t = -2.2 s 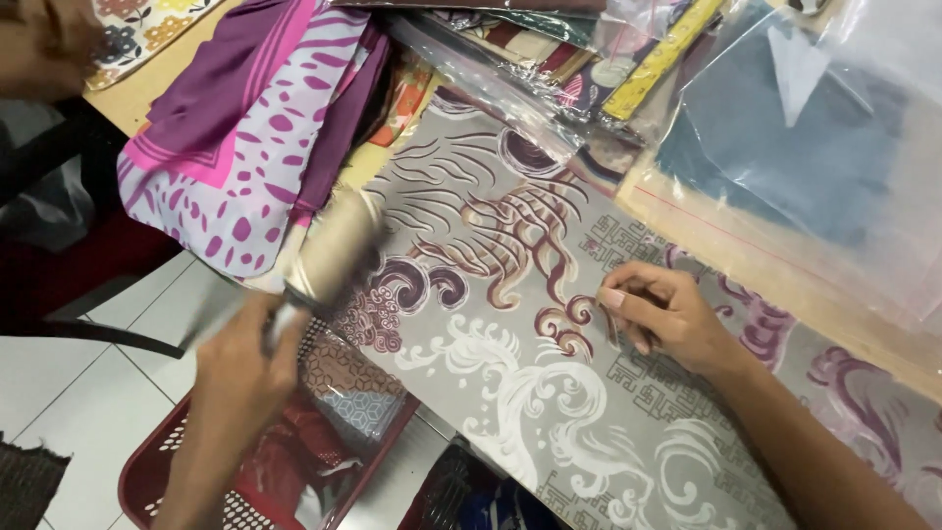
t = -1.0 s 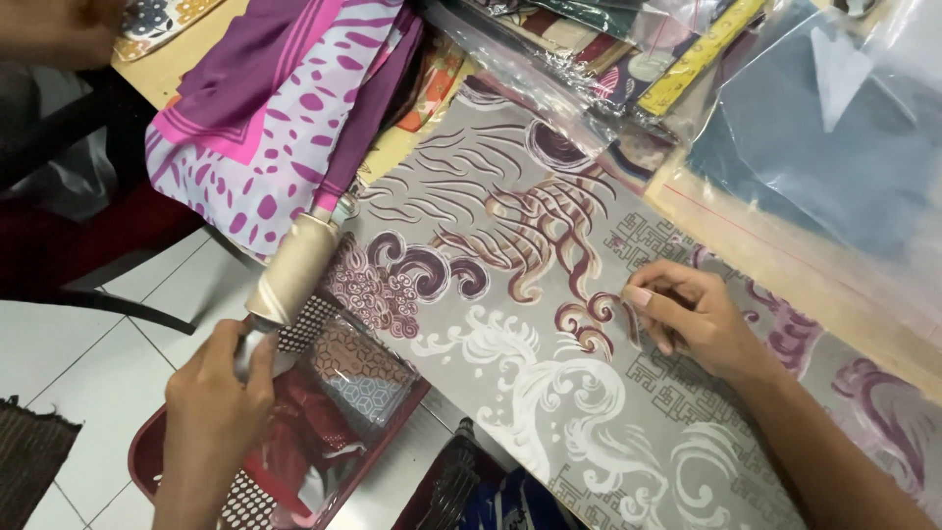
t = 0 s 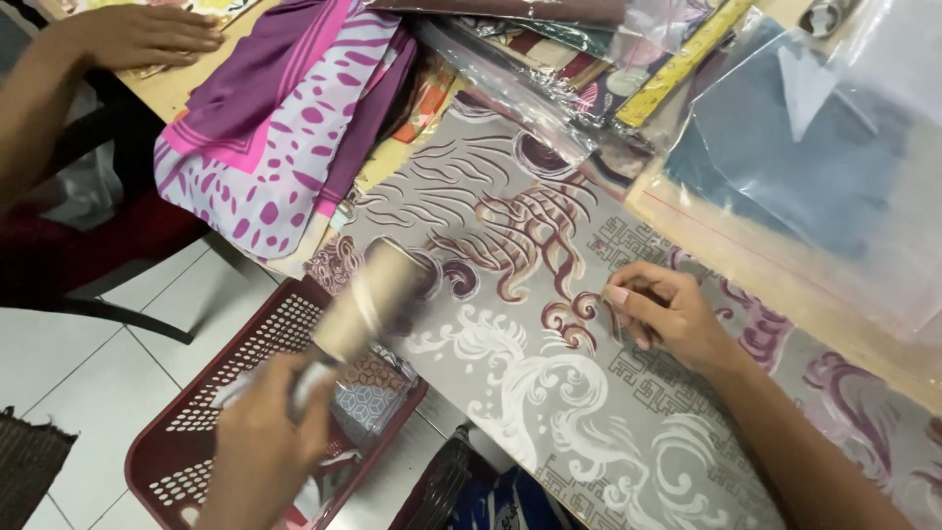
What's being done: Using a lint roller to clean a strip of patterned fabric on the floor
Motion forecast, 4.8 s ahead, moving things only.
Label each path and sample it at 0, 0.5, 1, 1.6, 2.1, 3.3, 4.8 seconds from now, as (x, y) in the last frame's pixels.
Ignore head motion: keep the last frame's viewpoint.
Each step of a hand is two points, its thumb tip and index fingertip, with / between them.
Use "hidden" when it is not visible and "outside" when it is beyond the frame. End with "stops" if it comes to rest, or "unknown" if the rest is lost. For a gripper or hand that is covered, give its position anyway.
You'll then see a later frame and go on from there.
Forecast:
lint roller with tan roll and grey-white handle: (350, 327) (356, 319) (288, 274) (330, 312) (444, 396) (404, 354) (453, 338)
left hand: (325, 387)/(316, 365) (334, 372)/(325, 364) (275, 320)/(255, 319) (310, 365)/(297, 360) (411, 442)/(400, 420) (372, 408)/(361, 390) (440, 382)/(423, 363)
right hand: (616, 300)/(606, 296) (616, 297)/(604, 295) (613, 294)/(603, 290) (612, 296)/(601, 294) (612, 296)/(602, 295) (611, 298)/(600, 294) (626, 273)/(601, 277)

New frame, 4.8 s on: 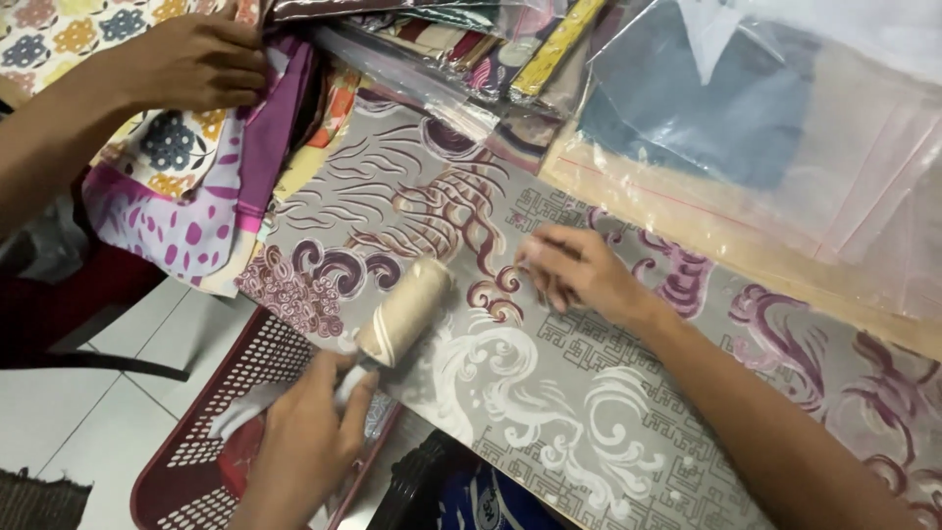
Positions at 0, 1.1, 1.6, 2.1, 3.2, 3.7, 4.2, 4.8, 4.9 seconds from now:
lint roller with tan roll and grey-white handle: (389, 334) (858, 154) (812, 181) (828, 180) (835, 194) stops
left hand: (376, 379)/(361, 363) (807, 145)/(843, 117) (762, 181)/(784, 153) (766, 173)/(793, 148) (941, 494)/outside (932, 494)/outside (927, 489)/outside stops
right hand: (538, 242)/(519, 250) (941, 187)/(939, 156) (893, 209)/(898, 186) outside outside outside outside outside outside

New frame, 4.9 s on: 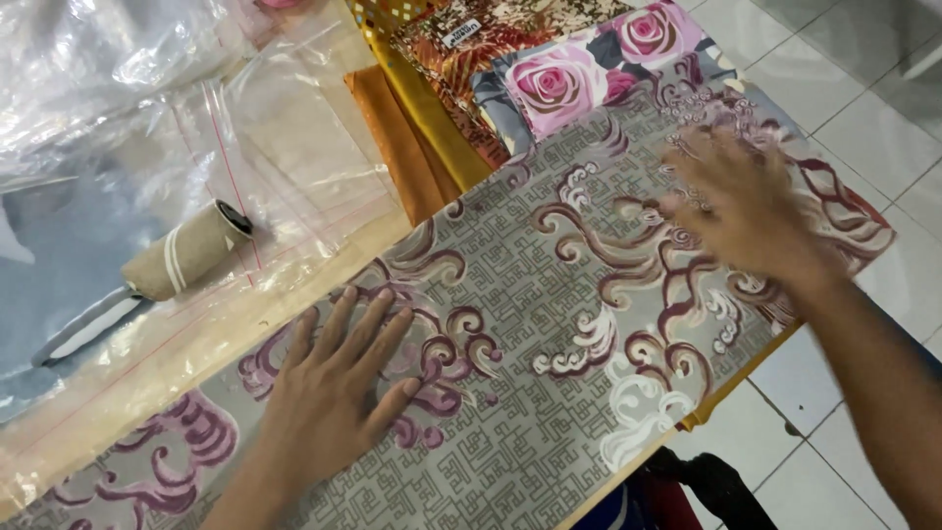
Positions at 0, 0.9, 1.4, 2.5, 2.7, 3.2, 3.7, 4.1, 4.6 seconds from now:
left hand: (413, 386)/(403, 309) (411, 387)/(403, 309) (582, 243)/(602, 211) (695, 239)/(667, 141) (693, 235)/(664, 143) (662, 164)/(615, 65) (671, 212)/(665, 125) (734, 355)/(759, 284) (692, 516)/(727, 464)
right hand: (666, 202)/(664, 147) (730, 251)/(727, 192) (675, 293)/(687, 212) (712, 204)/(711, 158) (769, 194)/(803, 144) (774, 190)/(808, 157) (778, 188)/(812, 159) stops

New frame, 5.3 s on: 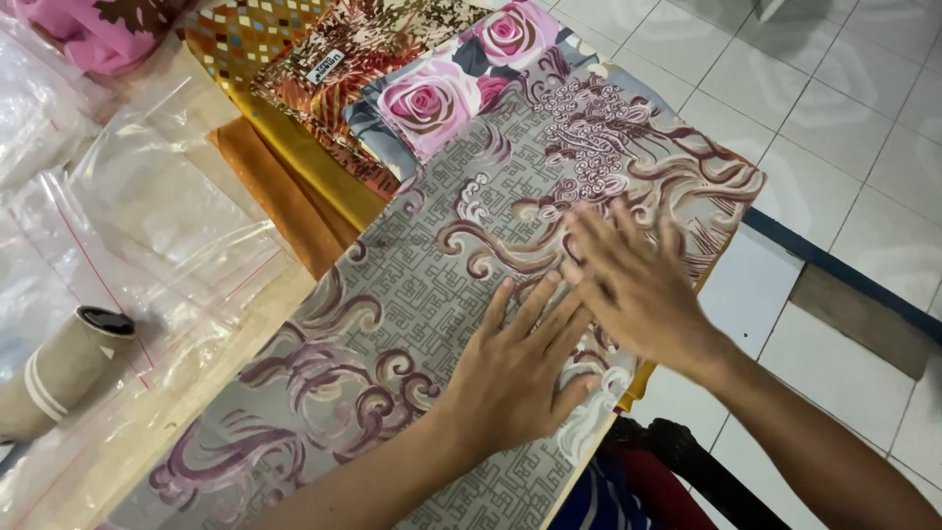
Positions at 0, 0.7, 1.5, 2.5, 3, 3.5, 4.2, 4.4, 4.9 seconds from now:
left hand: (596, 375)/(588, 301) (596, 377)/(580, 293) (466, 253)/(410, 188) (498, 279)/(483, 212) (499, 279)/(484, 215) (499, 282)/(482, 215) (497, 282)/(479, 215) (495, 304)/(496, 245) (562, 523)/(588, 428)
right hand: (577, 275)/(576, 213) (673, 175)/(698, 130) (675, 182)/(700, 137) (681, 256)/(735, 201) (625, 265)/(616, 212) (678, 203)/(713, 146) outside/(526, 504) (598, 495)/(561, 488) (366, 230)/(362, 306)

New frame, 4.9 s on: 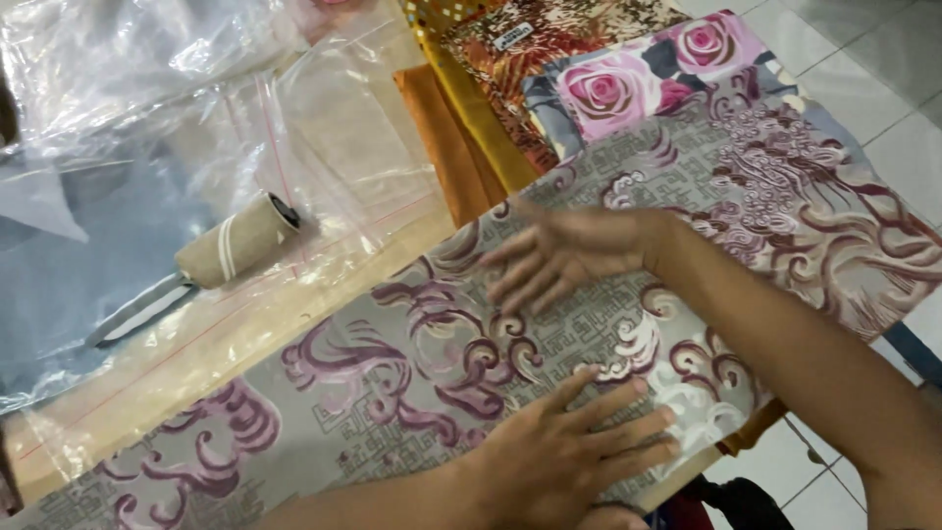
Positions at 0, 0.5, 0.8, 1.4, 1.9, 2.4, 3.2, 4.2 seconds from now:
left hand: (635, 527)/(673, 447) (621, 506)/(670, 454) (630, 523)/(672, 451) (627, 522)/(662, 449) (380, 481)/(369, 396) (327, 466)/(284, 395) (427, 369)/(421, 300) (419, 358)/(419, 293)
right hand: (518, 195)/(476, 267) (616, 110)/(523, 211) (568, 125)/(497, 199) (549, 152)/(488, 234) (540, 166)/(485, 231) (534, 162)/(486, 221) (502, 242)/(489, 234) outside/(447, 525)

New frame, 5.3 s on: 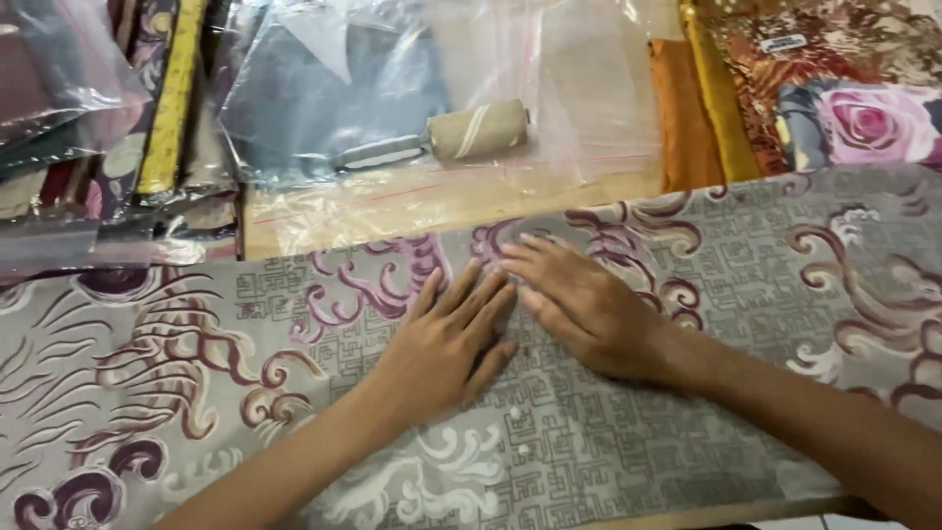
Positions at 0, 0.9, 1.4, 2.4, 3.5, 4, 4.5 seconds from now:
left hand: (513, 346)/(512, 287) (355, 323)/(327, 257) (184, 351)/(129, 297) (72, 313)/outside (275, 362)/(203, 290) (463, 346)/(460, 278) (425, 323)/(388, 252)
right hand: (525, 302)/(500, 262) (522, 271)/(528, 210) stops

